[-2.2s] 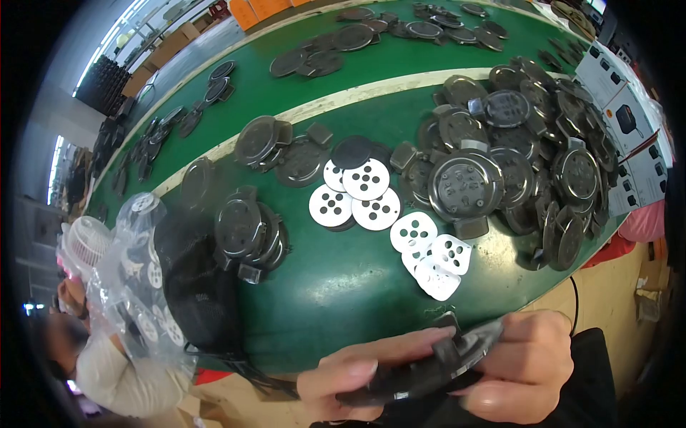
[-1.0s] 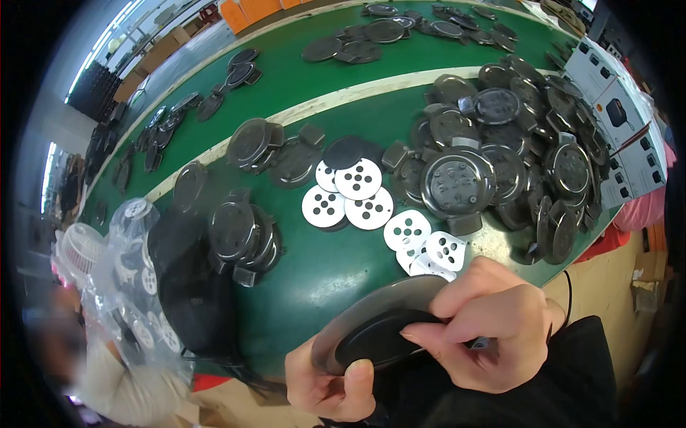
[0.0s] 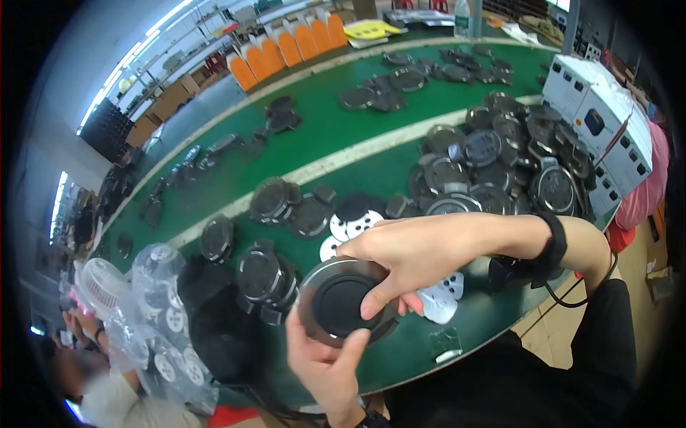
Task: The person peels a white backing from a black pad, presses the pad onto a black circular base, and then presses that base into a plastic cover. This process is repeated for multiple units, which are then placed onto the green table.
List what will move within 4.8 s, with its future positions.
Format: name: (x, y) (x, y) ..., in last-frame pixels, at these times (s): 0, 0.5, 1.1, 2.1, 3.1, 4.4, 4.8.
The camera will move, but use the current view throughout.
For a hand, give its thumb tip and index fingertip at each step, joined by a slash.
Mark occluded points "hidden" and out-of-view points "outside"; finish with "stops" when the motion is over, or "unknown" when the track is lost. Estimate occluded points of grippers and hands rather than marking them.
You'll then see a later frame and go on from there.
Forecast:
round smoky plastic cover: (345, 302) (468, 63) stops
round black pad: (345, 304) (468, 63) stops
round black pad: (353, 208) (353, 208) (351, 206) (393, 315) (383, 292) (493, 228) (590, 171)
white pad backing with holes: hidden hidden hidden (379, 292) (361, 294) (429, 299) (429, 299)
left hand: (364, 327)/(310, 289) (350, 335)/(300, 288) (373, 325)/(347, 281) (390, 372)/(366, 310) (391, 339)/(365, 303) (457, 258)/(462, 265) (393, 132)/(374, 127)
right hand: (375, 315)/(359, 284) (346, 121)/(350, 125) (362, 218)/(363, 187) (421, 360)/(441, 335) (418, 342)/(432, 325) (519, 266)/(529, 255) (602, 192)/(612, 175)

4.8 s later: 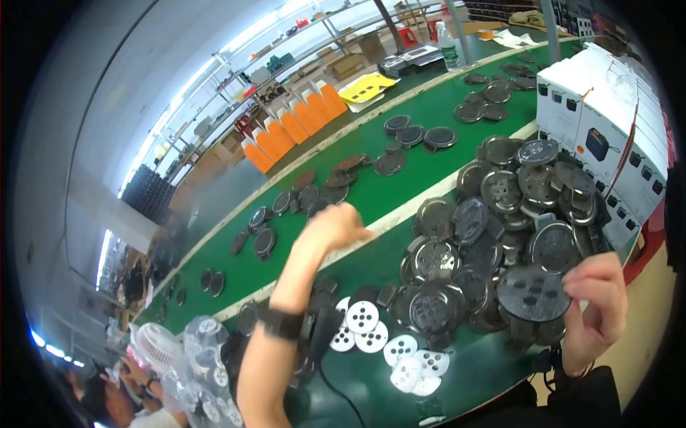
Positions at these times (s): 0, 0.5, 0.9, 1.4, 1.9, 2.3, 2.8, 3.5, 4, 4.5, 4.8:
round black pad: (533, 292) (546, 317) (525, 318) (449, 396) outside outside outside hidden hidden (367, 403) (363, 404)
round smoky plastic cover: (265, 242) (275, 230) (281, 227) (352, 275) (394, 387) (371, 383) (386, 411) (388, 425) (388, 421) (373, 385) (370, 383)
left hand: (366, 236)/(352, 231) (286, 235)/(267, 234) (286, 236)/(268, 233) (364, 274)/(364, 241) (372, 412)/(360, 368) (338, 403)/(325, 367) (341, 417)/(329, 391) outside/(310, 419) outside/(322, 411) (345, 402)/(323, 393) (333, 404)/(317, 385)
right hand: (567, 295)/(574, 284) (561, 294)/(565, 283) (557, 295)/(561, 285) (460, 403)/(482, 371) outside (415, 426)/(420, 415) outside/(404, 427) outside (380, 425)/(395, 423) (381, 408)/(393, 405) (376, 410)/(392, 406)

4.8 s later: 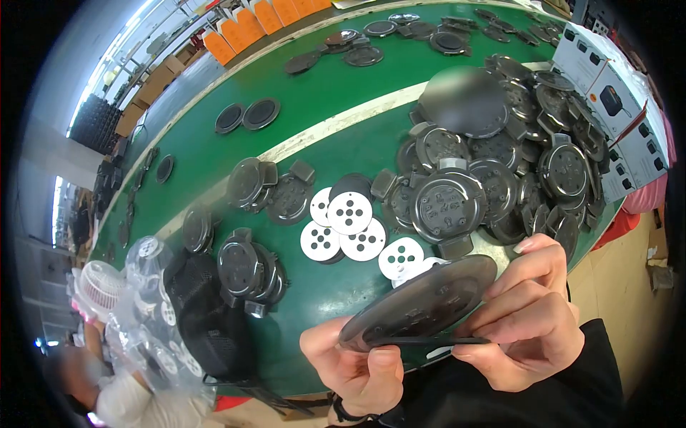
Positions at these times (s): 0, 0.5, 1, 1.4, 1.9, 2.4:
round black pad: (427, 341) (418, 336) (414, 336) (418, 332) (360, 310) (394, 82)
round smoky plastic cover: (418, 303) (412, 310) (415, 313) (418, 313) (357, 305) (396, 84)
left hand: (378, 352)/(325, 318) (378, 365)/(330, 334) (386, 359)/(328, 325) (386, 353)/(328, 322) (333, 341)/(296, 310) (266, 337)/(253, 304)
right hand: (446, 348)/(491, 333) (447, 332)/(484, 328) (450, 322)/(484, 322) (456, 317)/(491, 318) (395, 305)/(435, 259) (393, 71)/(406, 81)

